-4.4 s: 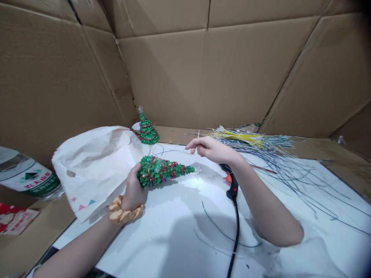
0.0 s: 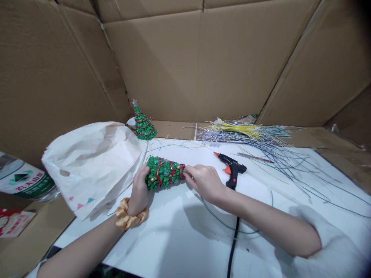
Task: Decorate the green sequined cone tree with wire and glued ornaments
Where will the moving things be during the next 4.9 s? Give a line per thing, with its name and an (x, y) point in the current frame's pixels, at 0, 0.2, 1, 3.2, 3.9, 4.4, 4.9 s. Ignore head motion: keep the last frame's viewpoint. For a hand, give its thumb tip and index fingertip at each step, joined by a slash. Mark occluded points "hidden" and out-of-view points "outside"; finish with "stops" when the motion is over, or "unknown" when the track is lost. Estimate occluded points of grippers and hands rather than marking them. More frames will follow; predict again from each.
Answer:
green decorated cone tree: hidden (162, 171) (160, 171) (166, 175) (168, 176) stops
right hand: (187, 174)/(187, 176) (191, 168)/(190, 170) (189, 167)/(186, 170) (191, 170)/(189, 174) (190, 164)/(188, 167) stops

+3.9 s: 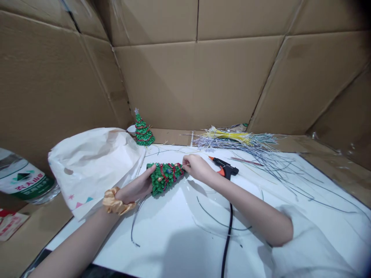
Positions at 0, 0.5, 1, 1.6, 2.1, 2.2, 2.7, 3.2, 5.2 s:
left hand: (159, 165)/(174, 166) (156, 166)/(175, 171) (160, 163)/(176, 177) (153, 169)/(174, 175) (155, 171)/(173, 176) (155, 171)/(174, 175) (157, 172)/(174, 172) (154, 166)/(173, 170) (151, 172)/(173, 169)

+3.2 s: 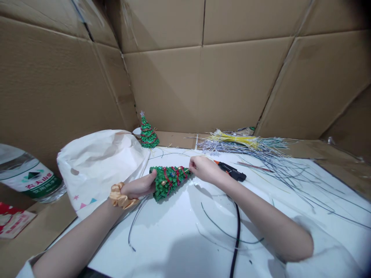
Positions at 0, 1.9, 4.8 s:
left hand: (157, 169)/(177, 174) (155, 175)/(177, 173) (157, 185)/(175, 185)
right hand: (194, 168)/(192, 171) (191, 170)/(190, 172) (193, 176)/(192, 180)

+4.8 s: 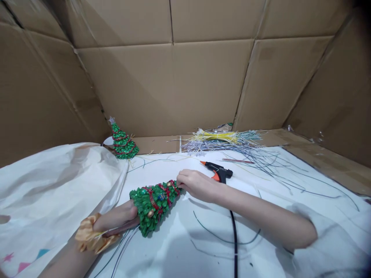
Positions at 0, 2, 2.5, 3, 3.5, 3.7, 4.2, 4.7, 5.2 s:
green decorated cone tree: (155, 203) (158, 208) (162, 207) (160, 206) (162, 205) (162, 207) (162, 209) (162, 209) (170, 203)
black and orange hot glue gun: (220, 171) (220, 171) (220, 171) (224, 171) (228, 166) (227, 171) (236, 192) (228, 192) (232, 189)
left hand: (137, 208)/(161, 201) (144, 221)/(162, 215) (148, 223)/(171, 214) (146, 214)/(169, 206) (147, 216)/(169, 211) (148, 219)/(170, 215) (151, 224)/(174, 214) (151, 224)/(173, 218) (162, 215)/(182, 206)
right hand: (180, 184)/(180, 189) (185, 187)/(183, 192) (199, 177)/(199, 180) (227, 181)/(228, 182) (232, 185)/(231, 180) (233, 191)/(230, 184) (230, 205)/(227, 204) (225, 208)/(219, 207) (226, 202)/(224, 201)

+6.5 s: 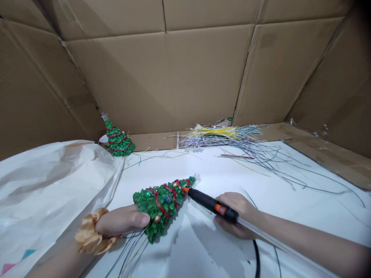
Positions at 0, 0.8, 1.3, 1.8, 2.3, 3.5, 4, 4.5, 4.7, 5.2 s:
left hand: (149, 220)/(172, 218) (151, 219)/(175, 217) (151, 219)/(175, 215) (149, 221)/(174, 217) (150, 220)/(174, 215) (151, 220)/(169, 227) (148, 220)/(170, 220) (151, 219)/(168, 226) stops

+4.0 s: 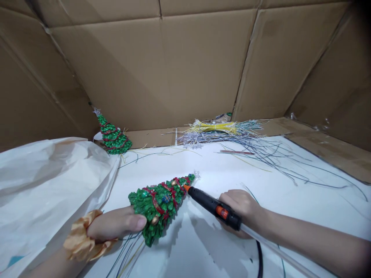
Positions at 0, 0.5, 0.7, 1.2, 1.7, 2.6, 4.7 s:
black and orange hot glue gun: (218, 208) (217, 209) (218, 208) (218, 209) (220, 193) (228, 161) (218, 165)
left hand: (145, 222)/(169, 219) (148, 221)/(168, 226) (148, 219)/(167, 225) (146, 223)/(165, 225) (146, 221)/(168, 223) (148, 224)/(175, 215) (137, 219)/(169, 206)
right hand: (222, 214)/(227, 215) (224, 214)/(226, 214) (225, 213)/(226, 214) (225, 214)/(223, 213) (221, 203)/(223, 203) (222, 185)/(223, 174) (191, 181)/(189, 186)

